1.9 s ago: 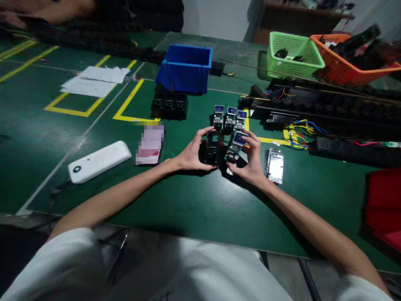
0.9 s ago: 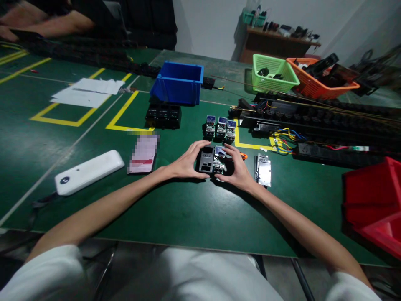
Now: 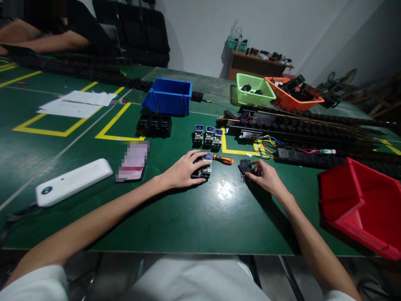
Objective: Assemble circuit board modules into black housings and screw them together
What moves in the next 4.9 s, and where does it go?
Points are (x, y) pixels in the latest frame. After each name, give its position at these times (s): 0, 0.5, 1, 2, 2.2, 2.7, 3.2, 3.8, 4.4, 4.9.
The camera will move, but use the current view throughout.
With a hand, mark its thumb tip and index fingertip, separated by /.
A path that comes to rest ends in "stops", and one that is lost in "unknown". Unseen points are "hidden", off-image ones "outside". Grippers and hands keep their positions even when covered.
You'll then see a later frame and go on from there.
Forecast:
flat black cover plate: (246, 167) (249, 169) (220, 175) (215, 171) (215, 171) (214, 172) (214, 172) (214, 172) (215, 172) (214, 176)
smartphone with lit screen: (133, 161) (133, 161) (133, 161) (133, 161) (133, 161) (134, 161) (132, 158) (131, 158) (134, 153) (131, 152)
left hand: (204, 180)/(213, 163) (205, 181)/(212, 163) (204, 186)/(212, 167) (195, 191)/(197, 156) (190, 177)/(191, 150) (150, 157)/(131, 137) (146, 154)/(130, 136) (146, 153)/(130, 137) (147, 147)/(129, 129) (194, 189)/(198, 156)
right hand: (247, 174)/(251, 165) (252, 166)/(253, 160) (224, 176)/(221, 171) (217, 177)/(213, 171) (219, 177)/(215, 171) (219, 177)/(216, 173) (219, 177)/(216, 173) (220, 178)/(216, 173) (219, 177)/(216, 173) (227, 166)/(223, 162)

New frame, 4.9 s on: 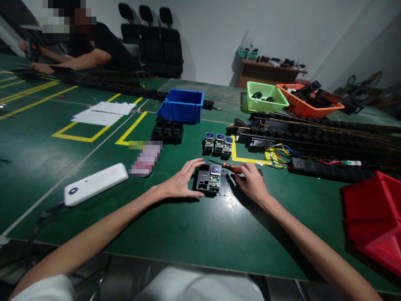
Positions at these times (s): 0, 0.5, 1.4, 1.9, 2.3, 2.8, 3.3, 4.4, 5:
left hand: (203, 198)/(208, 164) (202, 196)/(205, 163) (192, 172)/(193, 154) (165, 152)/(161, 143) (163, 153)/(158, 144) (153, 152)/(150, 139) (152, 151)/(148, 138) (198, 177)/(200, 158) (202, 196)/(204, 162)
right hand: (237, 175)/(233, 170) (221, 188)/(220, 173) (223, 186)/(219, 177) unknown

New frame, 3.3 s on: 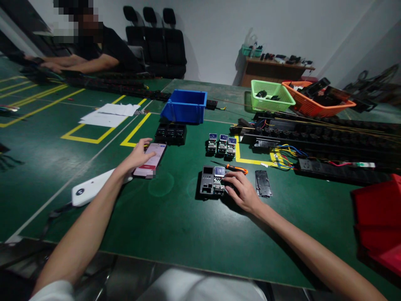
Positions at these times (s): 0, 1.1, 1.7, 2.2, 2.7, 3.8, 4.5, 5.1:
black plastic housing: (207, 181) (207, 181) (205, 181) (198, 167) (204, 173) stops
circuit board module with display: (219, 180) (219, 181) (219, 182) (219, 182) (219, 181) (219, 171) stops
left hand: (156, 152)/(152, 139) (201, 179)/(203, 160) (205, 198)/(207, 163) (197, 180)/(195, 153) (203, 182)/(204, 160) (207, 170)/(210, 166) (208, 170)/(211, 166) (205, 166)/(212, 165)
right hand: (227, 188)/(222, 181) (228, 186)/(224, 179) (237, 181)/(234, 173) (233, 181)/(229, 169) (218, 199)/(222, 165) (216, 186)/(227, 157) (220, 185)/(226, 158) (222, 187)/(229, 158)

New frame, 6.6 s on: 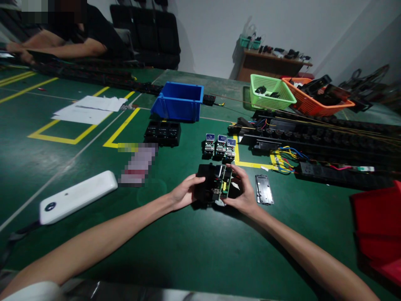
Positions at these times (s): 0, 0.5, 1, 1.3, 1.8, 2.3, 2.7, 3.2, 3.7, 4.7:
left hand: (207, 179)/(213, 174) (209, 180)/(214, 173) (210, 181)/(214, 173) (211, 183)/(214, 173) (212, 187)/(215, 173) (211, 183)/(213, 173) (211, 184)/(214, 175) (211, 184)/(215, 176) (211, 184)/(215, 176) (212, 187)/(215, 174)
right hand: (222, 196)/(232, 167) (220, 198)/(231, 167) (218, 201)/(228, 170) (218, 203)/(228, 170) (217, 206)/(226, 174) (217, 202)/(223, 170) (218, 202)/(224, 173) (218, 202)/(223, 173) (218, 202)/(224, 174) (216, 202)/(225, 176)

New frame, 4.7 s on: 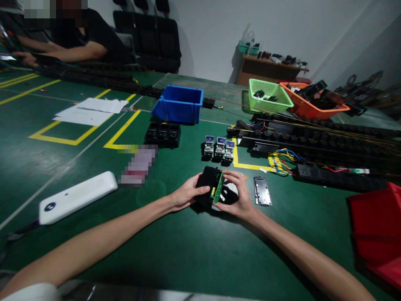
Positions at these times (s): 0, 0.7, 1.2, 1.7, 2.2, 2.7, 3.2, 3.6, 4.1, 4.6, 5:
black plastic housing: (207, 186) (207, 190) (208, 189) (210, 190) (212, 187) (213, 190) (210, 191) (205, 188) (219, 182) stops
circuit board module with display: (217, 191) (216, 191) (216, 192) (219, 192) hidden hidden hidden (206, 182) (219, 178) stops
left hand: (211, 188)/(214, 175) (212, 193)/(217, 178) (210, 187)/(216, 176) (211, 187)/(217, 175) (209, 183)/(215, 173) (210, 189)/(216, 174) (210, 194)/(214, 174) (215, 195)/(210, 177) (223, 178)/(220, 167) (220, 186)/(218, 175) (220, 188)/(217, 177)
right hand: (215, 202)/(224, 177) (214, 205)/(222, 178) (215, 203)/(221, 177) (216, 203)/(223, 176) (219, 201)/(223, 174) (217, 201)/(223, 176) (214, 203)/(219, 177) (221, 189)/(216, 178) (224, 188)/(226, 172) stops

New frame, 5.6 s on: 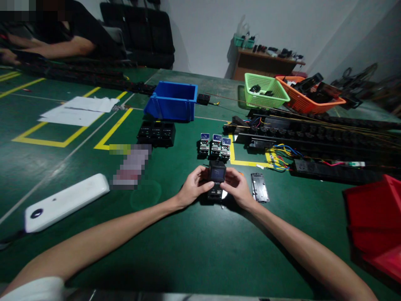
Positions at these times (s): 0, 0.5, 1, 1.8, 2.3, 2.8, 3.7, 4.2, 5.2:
circuit board module with display: (217, 178) (216, 178) (215, 178) (213, 179) (213, 180) (216, 177) (219, 174) (223, 171) (221, 171)
right hand: (220, 186)/(221, 173) (219, 186)/(222, 174) (218, 188)/(221, 175) (217, 191)/(220, 175) (216, 192)/(220, 176) (220, 185)/(222, 173) (222, 183)/(222, 170) (226, 179)/(226, 168) (224, 181)/(224, 168)

